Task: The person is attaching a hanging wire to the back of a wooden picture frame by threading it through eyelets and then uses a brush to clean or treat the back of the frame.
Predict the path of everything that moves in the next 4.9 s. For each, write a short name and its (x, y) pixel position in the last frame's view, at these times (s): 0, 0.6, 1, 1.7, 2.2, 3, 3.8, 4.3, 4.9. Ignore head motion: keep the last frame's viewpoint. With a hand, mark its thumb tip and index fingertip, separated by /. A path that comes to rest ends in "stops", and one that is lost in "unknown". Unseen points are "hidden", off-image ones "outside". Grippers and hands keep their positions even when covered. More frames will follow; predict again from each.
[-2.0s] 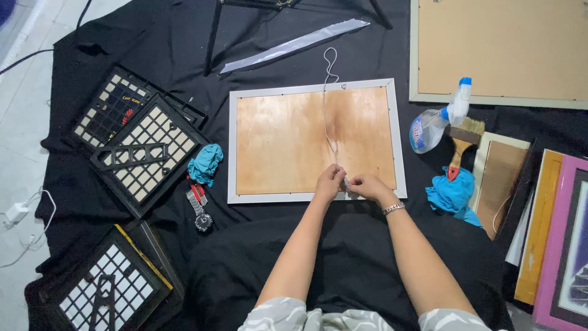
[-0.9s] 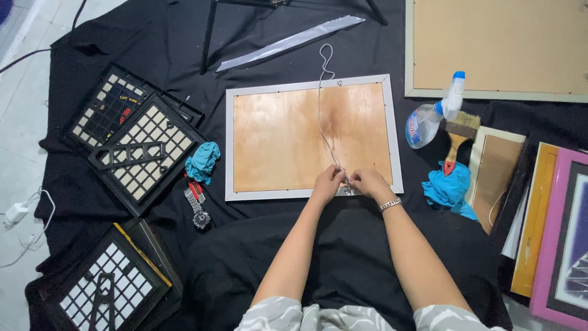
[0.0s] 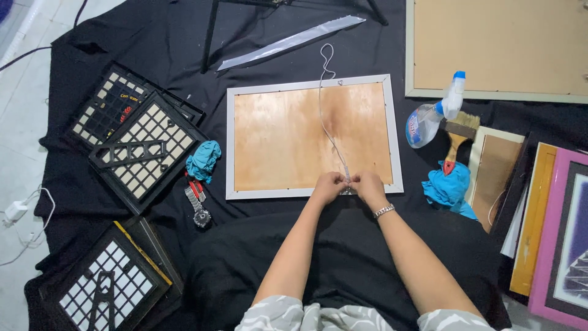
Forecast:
left hand: (346, 186)/(345, 184) (346, 184)/(345, 184) (347, 184)/(344, 183) (345, 186)/(343, 185) (346, 186)/(342, 185) (342, 164)/(341, 168) (338, 151)/(335, 154) (273, 157)/(267, 152) (245, 180)/(230, 174)
right hand: (352, 186)/(352, 184) (350, 186)/(351, 182) (351, 184)/(350, 186) (349, 185)/(350, 186) (352, 182)/(352, 186) (341, 179)/(345, 175) (344, 179)/(344, 177) (403, 151)/(410, 153) (397, 167)/(415, 165)

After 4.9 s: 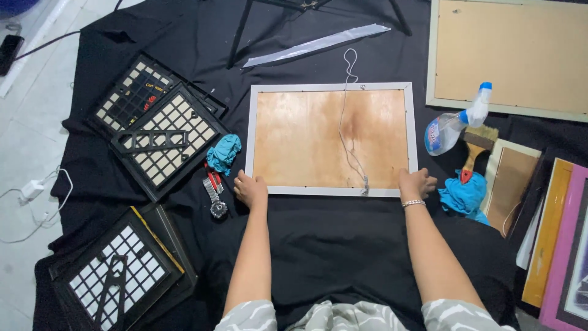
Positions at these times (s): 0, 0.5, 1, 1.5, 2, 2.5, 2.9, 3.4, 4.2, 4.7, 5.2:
white picture frame with wooden backing: (332, 139) (330, 139) (332, 135) (334, 137) (329, 146) (324, 143) (331, 140) (351, 139) (331, 169) (330, 169) (341, 150)
left hand: (256, 178)/(241, 171) (254, 176)/(241, 169) (280, 176)/(260, 174) (331, 189)/(330, 198) (324, 187)/(330, 195) (321, 188)/(335, 192) (322, 186)/(336, 190) (312, 182)/(315, 180) (279, 125)/(267, 135) (294, 116)/(286, 119) (318, 97)/(316, 102)
right hand: (407, 172)/(423, 172) (410, 162)/(420, 167) (408, 156)/(425, 163) (409, 160)/(430, 167) (401, 168)/(432, 166) (343, 94)/(358, 76) (332, 93)/(352, 83) (370, 87)/(390, 93) (384, 192)/(388, 202) (363, 215)/(357, 222) (353, 208)/(345, 214)

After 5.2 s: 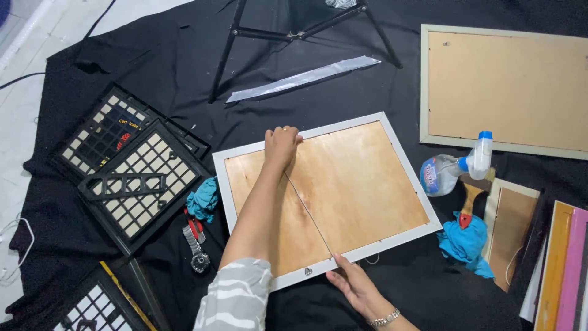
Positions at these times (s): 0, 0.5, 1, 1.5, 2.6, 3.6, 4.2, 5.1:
white picture frame with wooden backing: (323, 197) (338, 186) (341, 189) (328, 192) stops
thin white hanging wire: (317, 228) (317, 228) (317, 228) (317, 228) (309, 223) (256, 181) (303, 200) (304, 207)
left hand: (299, 137)/(296, 141) (313, 137)/(308, 130) (275, 181)/(265, 168) (243, 229)/(232, 229) (302, 236)/(298, 231) (251, 204)/(246, 188) (301, 230)/(295, 220) (299, 231)/(297, 234)
right hand: (338, 257)/(330, 262) (340, 248)/(333, 254) (337, 241)/(331, 243) (321, 228)/(318, 234) (324, 236)/(327, 234) (368, 235)/(367, 242) (323, 203)/(312, 203) (333, 198)/(336, 197)

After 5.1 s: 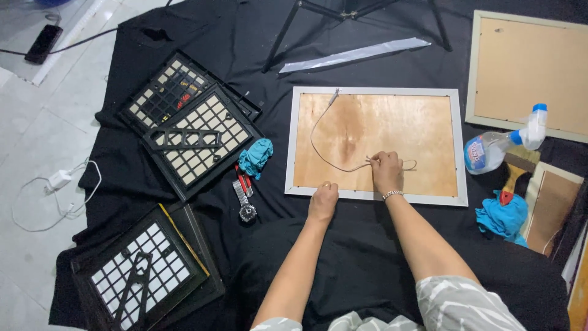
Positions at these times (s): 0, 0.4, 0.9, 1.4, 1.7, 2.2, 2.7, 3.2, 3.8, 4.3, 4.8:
thin white hanging wire: (342, 169) (344, 172) (347, 172) (350, 174) (352, 174) (353, 182) (357, 182) (359, 180) (354, 191) (349, 183) (344, 178)
left hand: (335, 191)/(333, 193) (331, 190)/(331, 188) (330, 194)/(332, 188) (329, 193)/(333, 190) (329, 188)/(328, 189) (279, 169)/(277, 167) (257, 171)/(257, 170) (264, 171)/(263, 167) (317, 182)/(318, 178) (343, 196)/(337, 189) (334, 192)/(332, 191)
right hand: (371, 162)/(373, 162) (342, 187)/(343, 185) (340, 193)/(342, 193) (333, 192)/(337, 191) (334, 195)/(338, 190) (355, 199)/(356, 190) (353, 196)/(352, 192) (358, 189)/(359, 188) (317, 200)/(316, 199) (412, 151)/(407, 143) (348, 198)/(345, 192)

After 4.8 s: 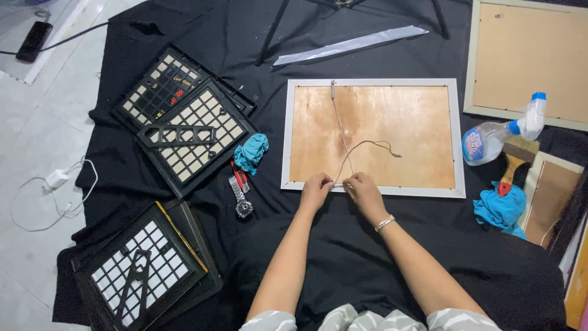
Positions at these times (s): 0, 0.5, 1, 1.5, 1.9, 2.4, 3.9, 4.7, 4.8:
thin white hanging wire: (343, 170) (347, 169) (340, 157) (333, 182) (335, 175) (336, 166) stops
left hand: (333, 184)/(331, 183) (330, 185)/(330, 185) (330, 180)/(331, 177) (341, 193)/(329, 185) (337, 182)/(332, 184) (337, 181)/(336, 176) (334, 177)/(332, 180) stops
right hand: (347, 190)/(344, 184) (344, 184)/(344, 183) (339, 179)/(319, 165) (345, 164)/(346, 163) (342, 159)/(345, 159) (342, 170)/(331, 156) (338, 168)/(339, 166) (333, 170)/(335, 170) (332, 171)/(334, 171)

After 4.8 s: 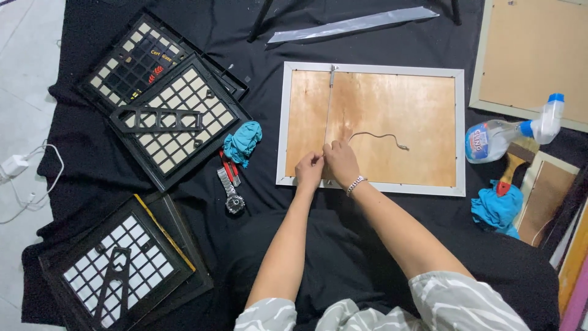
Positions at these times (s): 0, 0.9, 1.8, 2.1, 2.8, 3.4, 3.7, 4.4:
thin white hanging wire: (325, 150) (325, 158) stops
right hand: (325, 155)/(327, 155) (325, 173)/(322, 167) (324, 172)/(324, 168) (323, 173)/(324, 170) (322, 174)/(328, 170) (337, 161)/(334, 165) (369, 150)/(378, 154) (381, 141)/(381, 146)

